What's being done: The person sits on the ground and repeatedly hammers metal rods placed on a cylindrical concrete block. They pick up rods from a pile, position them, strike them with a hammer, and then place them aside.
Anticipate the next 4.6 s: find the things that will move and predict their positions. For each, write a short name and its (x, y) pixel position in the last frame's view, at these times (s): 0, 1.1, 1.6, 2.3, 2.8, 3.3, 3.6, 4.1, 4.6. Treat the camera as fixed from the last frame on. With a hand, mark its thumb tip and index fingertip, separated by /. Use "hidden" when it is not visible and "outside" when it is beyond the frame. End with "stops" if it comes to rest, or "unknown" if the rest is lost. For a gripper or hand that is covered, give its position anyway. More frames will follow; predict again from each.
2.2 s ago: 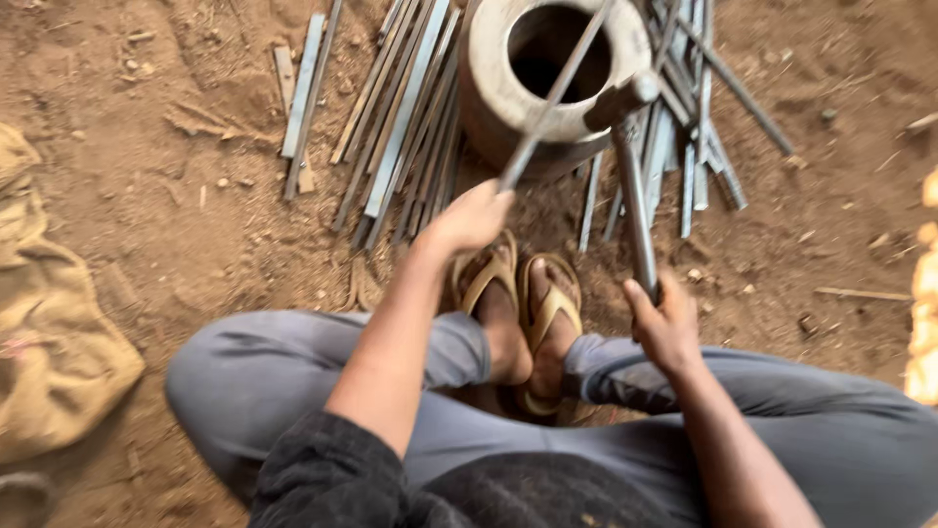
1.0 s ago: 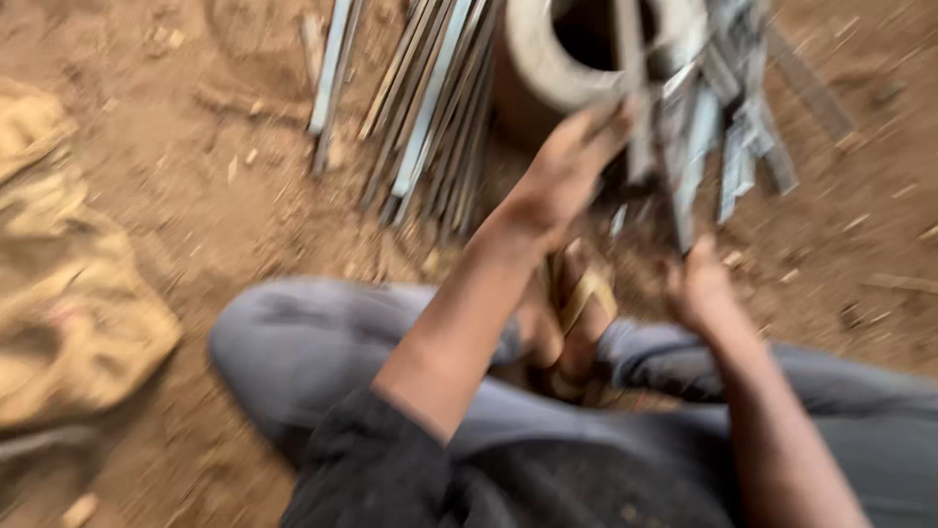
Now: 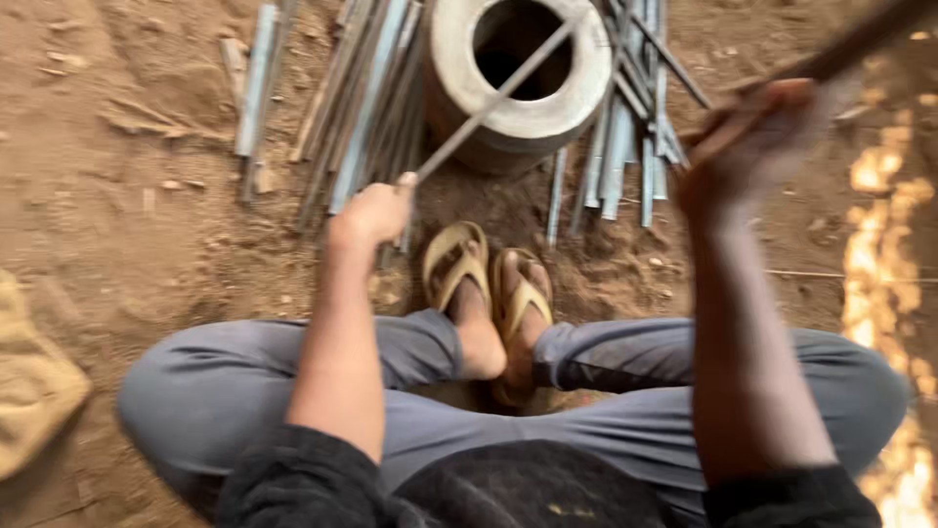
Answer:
metal hammer: (850, 51) (646, 77) (551, 154) (551, 156) (556, 167) (547, 165) (545, 167) (541, 171) (547, 178)
thin square metal rod: (491, 103) (472, 88) (559, 81) (692, 69) stops
left hand: (411, 179)/(399, 220) (371, 174)/(366, 174) (495, 136)/(485, 119) (381, 205)/(357, 181) (384, 198)/(364, 201) (407, 207)/(371, 169) (398, 219)/(374, 190) (381, 204)/(367, 203) (385, 189)/(366, 205)
right hand: (744, 96)/(740, 87) (620, 194)/(617, 200) (568, 251)/(570, 265) (537, 259)/(554, 254) (537, 265)/(555, 259) (532, 266)/(548, 257) (533, 266)/(549, 259) stops

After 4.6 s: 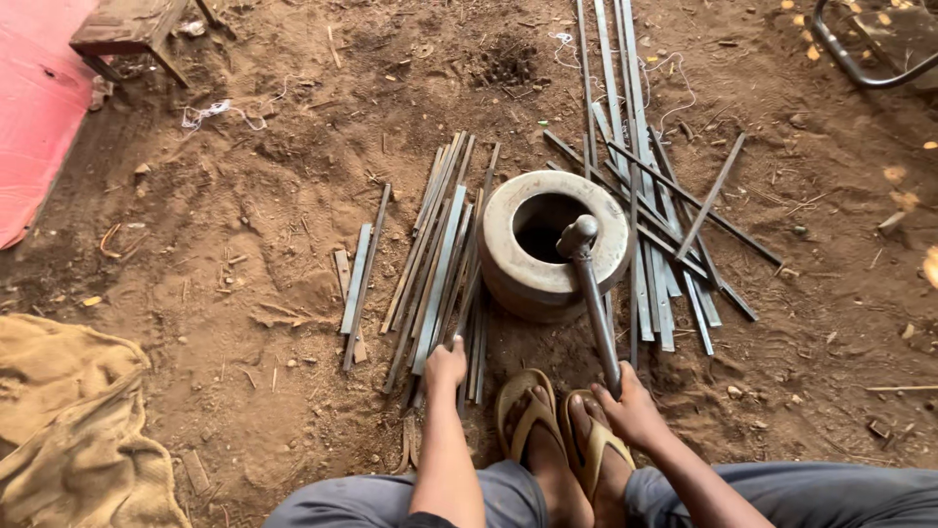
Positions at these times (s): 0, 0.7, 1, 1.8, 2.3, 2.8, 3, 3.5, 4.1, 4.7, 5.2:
metal hammer: (592, 301) (586, 300) (586, 301) (581, 285) (581, 299) (594, 257) (727, 231) (608, 234) (616, 284) (702, 243) (600, 241)
thin square metal rod: (469, 301) (424, 300) (452, 245) (527, 239) (535, 266) (518, 249) (525, 239) (524, 246) (570, 253) (552, 233) (551, 245)
left hand: (458, 333)/(445, 349) (407, 329)/(411, 362) (451, 299)/(454, 318) (533, 296)/(543, 303) (512, 264)/(546, 252) (503, 305)/(502, 321) (490, 304)/(477, 316) (489, 303)/(477, 318) (557, 259)/(588, 257) (535, 310)/(540, 326) (526, 296)/(535, 321)
right hand: (594, 387)/(611, 380) (590, 385)/(605, 370) (586, 386)/(602, 382) (582, 376)/(598, 354) (578, 372)/(592, 364) (597, 344)/(607, 342) (704, 306)/(668, 301) (637, 312)/(637, 325) (642, 369)/(652, 377) (694, 348)/(684, 343) (631, 302)/(634, 306)

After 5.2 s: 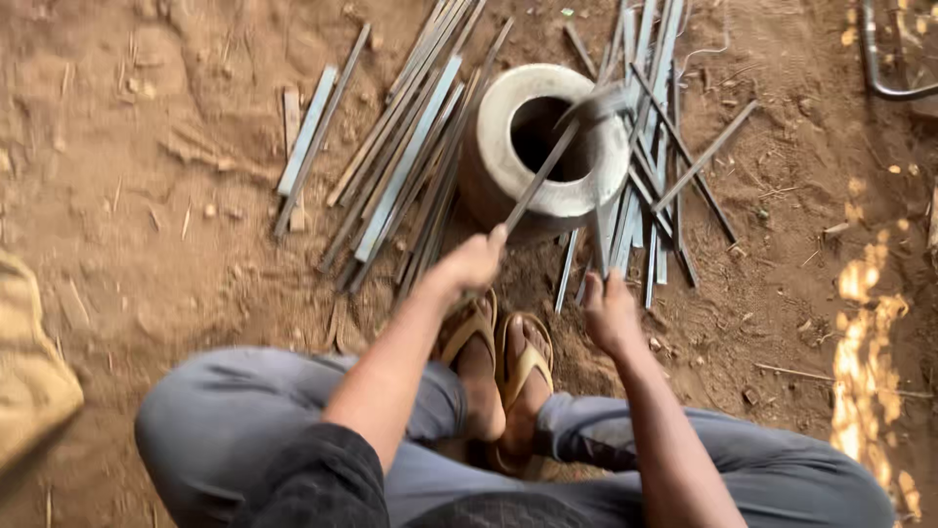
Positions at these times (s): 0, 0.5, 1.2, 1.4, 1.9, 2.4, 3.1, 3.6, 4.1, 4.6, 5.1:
metal hammer: (604, 183) (813, 173) (602, 237) (761, 220) (729, 134) (580, 242) (601, 272) (598, 279) (601, 259) (605, 255) (840, 202)
thin square metal rod: (545, 170) (497, 155) (512, 150) (508, 169) (499, 178) (532, 160) (506, 148) (528, 156) (563, 186) (527, 186) (521, 162)
left hand: (501, 216)/(498, 245) (431, 216)/(406, 248) (445, 226)/(427, 227) (429, 221)/(413, 224) (414, 225)/(399, 228) (468, 242)/(461, 224) (489, 218)/(476, 222) (465, 228)/(457, 232) (569, 214)/(575, 240) (511, 224)/(507, 233) (446, 229)/(425, 242)
right hand: (609, 257)/(609, 261) (701, 222)/(692, 216) (574, 317)/(573, 328) (678, 326)/(652, 323) (637, 206)/(640, 211) (573, 321)/(565, 331) (603, 350)/(600, 366) (598, 346)/(588, 370) (601, 336)/(599, 359) (603, 331)/(599, 342) (778, 216)/(824, 190)

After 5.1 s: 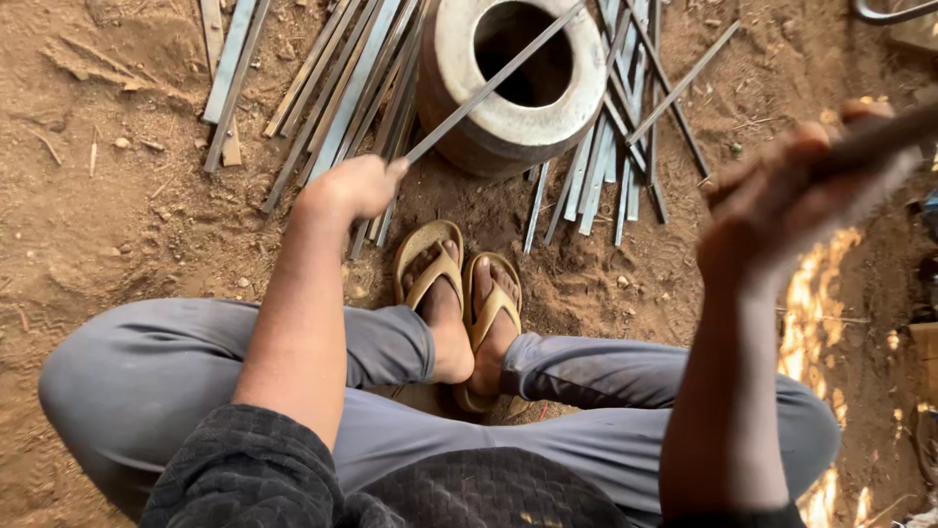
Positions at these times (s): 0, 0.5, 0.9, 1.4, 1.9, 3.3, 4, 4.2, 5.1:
metal hammer: (879, 139) (650, 94) (576, 224) (572, 232) (572, 230) (569, 239) (744, 147) (712, 110) (616, 135)
thin square metal rod: (491, 85) (443, 59) (560, 140) (554, 154) (557, 158) (556, 175) (498, 106) stops
left hand: (403, 168)/(379, 184) (406, 157)/(393, 180) (538, 125)/(578, 129) (535, 122)/(578, 139) (549, 130)/(573, 152) (552, 152)/(567, 182) (389, 151)/(378, 179) (389, 153)/(370, 185) (338, 151)/(347, 151)
right hand: (800, 156)/(862, 124) (603, 236)/(628, 223) (574, 300)/(593, 284) (566, 289)/(586, 276) (561, 285)/(583, 271) (559, 285)/(579, 268) (664, 247)/(654, 244) (648, 201)/(632, 212) (570, 233)/(579, 236)

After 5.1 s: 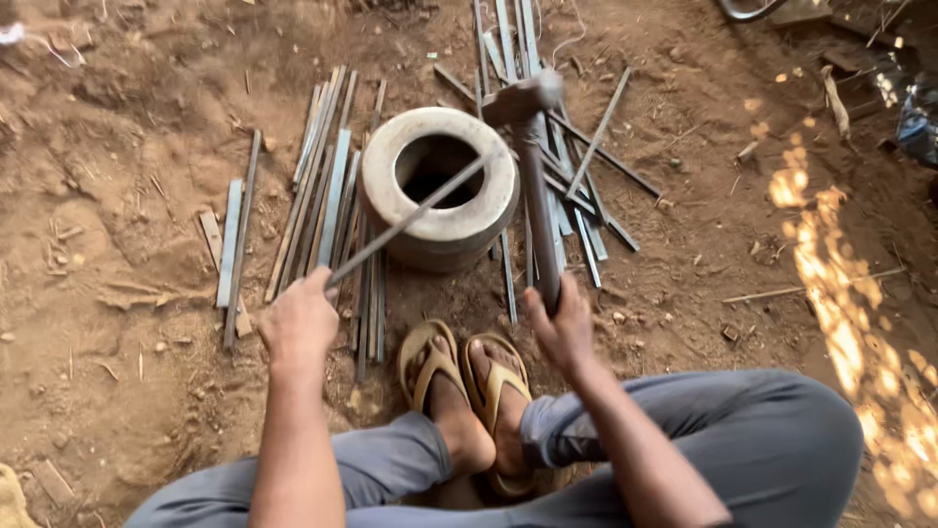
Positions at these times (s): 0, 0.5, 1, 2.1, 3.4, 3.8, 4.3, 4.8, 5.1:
metal hammer: (536, 198) (504, 215) (502, 221) (503, 248) (509, 235) (513, 298) (615, 202) (546, 167) (761, 214)
thin square metal rod: (410, 217) (474, 206) (550, 193) stops
thin square metal rod: hidden hidden hidden (342, 194) (440, 197) (453, 229) (443, 188) (452, 167) (461, 198)
left hand: (324, 286)/(334, 283) (437, 253)/(424, 231) (359, 307)/(344, 298) (342, 229)/(372, 242) (437, 243)/(463, 241) (417, 226)/(466, 213) (428, 251)/(435, 269) (422, 252)/(430, 278) (413, 279)/(417, 301)
right hand: (530, 289)/(541, 289) (522, 312)/(536, 302) (529, 307)/(545, 297) (525, 332)/(535, 321) (531, 325)/(540, 299) (493, 315)/(505, 309) (583, 265)/(564, 261) (547, 275)/(551, 268) (636, 260)/(634, 257)

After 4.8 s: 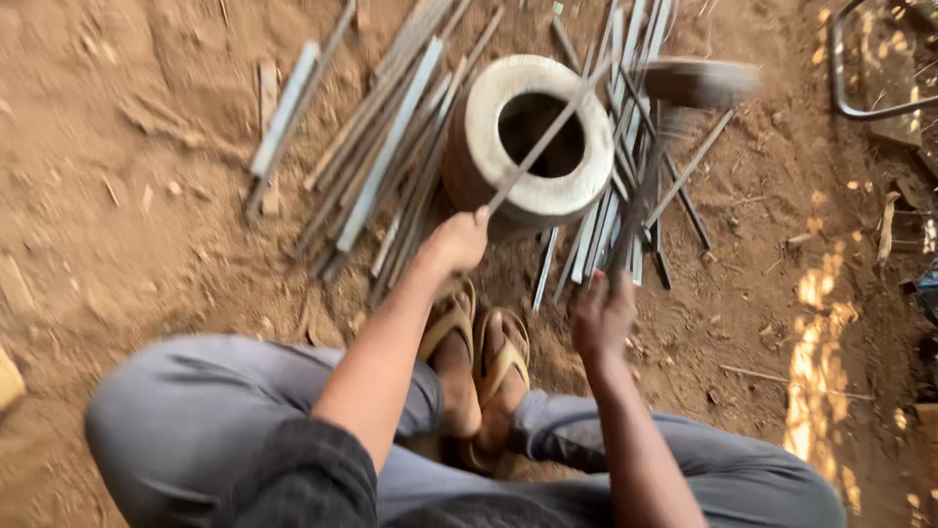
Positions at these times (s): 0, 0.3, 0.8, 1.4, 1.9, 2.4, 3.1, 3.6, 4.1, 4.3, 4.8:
metal hammer: (645, 176) (881, 301) (646, 209) (567, 288) (555, 262) (664, 222) (650, 247) (662, 288) (572, 278) (544, 277) (545, 278)
thin square metal rod: (545, 139) (537, 174) (542, 156) (561, 188) (528, 157) (523, 175) (522, 156) (493, 173) (493, 159) (503, 155) (503, 167)
left hand: (483, 213)/(474, 241) (461, 236)/(450, 258) (455, 237)/(445, 260) (566, 236)/(583, 247) (479, 241)/(472, 245) (462, 237)/(445, 247) (472, 229)/(458, 248) (414, 192)/(402, 164) (472, 236)/(455, 243) (444, 224)/(426, 229) (447, 242)/(438, 242)
right hand: (603, 280)/(606, 275) (731, 300)/(720, 295) (595, 299)/(608, 295) (562, 355)/(581, 340) (564, 338)/(580, 330) (641, 321)/(606, 319) (621, 322)/(602, 326) (611, 340)/(606, 341) (533, 360)/(546, 351) (521, 359)/(530, 341) (521, 360)/(525, 351)

